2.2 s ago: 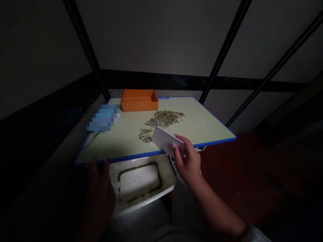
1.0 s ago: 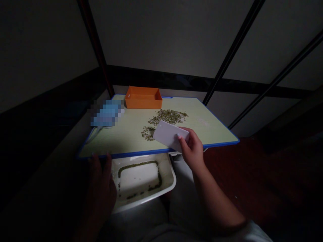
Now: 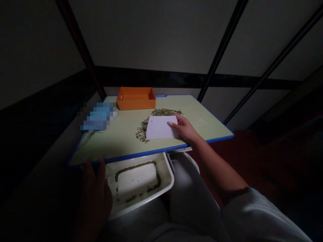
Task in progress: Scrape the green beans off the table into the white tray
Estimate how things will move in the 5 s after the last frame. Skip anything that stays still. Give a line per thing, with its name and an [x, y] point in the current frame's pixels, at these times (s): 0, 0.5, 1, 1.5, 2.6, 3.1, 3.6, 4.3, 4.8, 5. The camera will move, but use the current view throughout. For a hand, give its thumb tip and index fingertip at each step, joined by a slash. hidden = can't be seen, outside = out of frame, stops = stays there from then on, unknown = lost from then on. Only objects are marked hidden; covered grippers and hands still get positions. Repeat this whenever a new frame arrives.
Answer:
white plastic scraper: [162, 127] [163, 127] [163, 128] [163, 130] [160, 137] [163, 129] [165, 128] [164, 131] stops
right hand: [168, 123]/[169, 119] [169, 123]/[170, 120] [169, 124]/[171, 120] [169, 125]/[170, 122] [166, 134]/[162, 125] [169, 126]/[169, 117] [171, 124]/[171, 118] [170, 127]/[169, 120] stops

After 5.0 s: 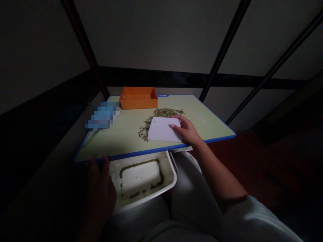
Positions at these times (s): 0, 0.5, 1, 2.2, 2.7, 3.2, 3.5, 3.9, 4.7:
white plastic scraper: [165, 129] [165, 131] [164, 135] [162, 131] [156, 135] [160, 127] [164, 126] [161, 129] [165, 131]
right hand: [171, 126]/[170, 119] [170, 127]/[170, 120] [169, 131]/[168, 123] [168, 129]/[167, 121] [161, 131]/[160, 123] [168, 125]/[169, 117] [172, 122]/[173, 116] [168, 125]/[168, 118] [174, 127]/[175, 121]

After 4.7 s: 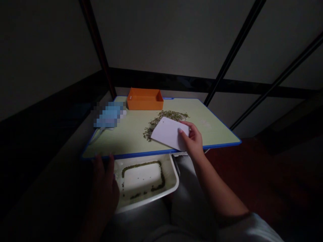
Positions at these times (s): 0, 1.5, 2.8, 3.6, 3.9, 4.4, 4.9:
white plastic scraper: [170, 133] [160, 154] [170, 140] [166, 140] [166, 141] [163, 138] [157, 134]
small cluster of green beans: [147, 134] [147, 134] [147, 134] [146, 134] [146, 135] [145, 135] [148, 144]
right hand: [179, 130]/[181, 123] [170, 165]/[162, 161] [178, 146]/[177, 140] [175, 146]/[173, 140] [174, 146]/[172, 140] [171, 141]/[170, 133] [164, 132]/[165, 124]

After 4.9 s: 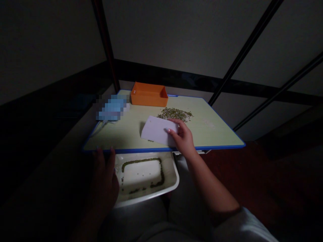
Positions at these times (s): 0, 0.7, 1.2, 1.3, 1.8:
small cluster of green beans: [150, 141] [147, 147] hidden hidden hidden
right hand: [168, 130]/[169, 121] [165, 130]/[165, 120] [169, 129]/[170, 118] [174, 126]/[175, 116] [169, 131]/[170, 122]

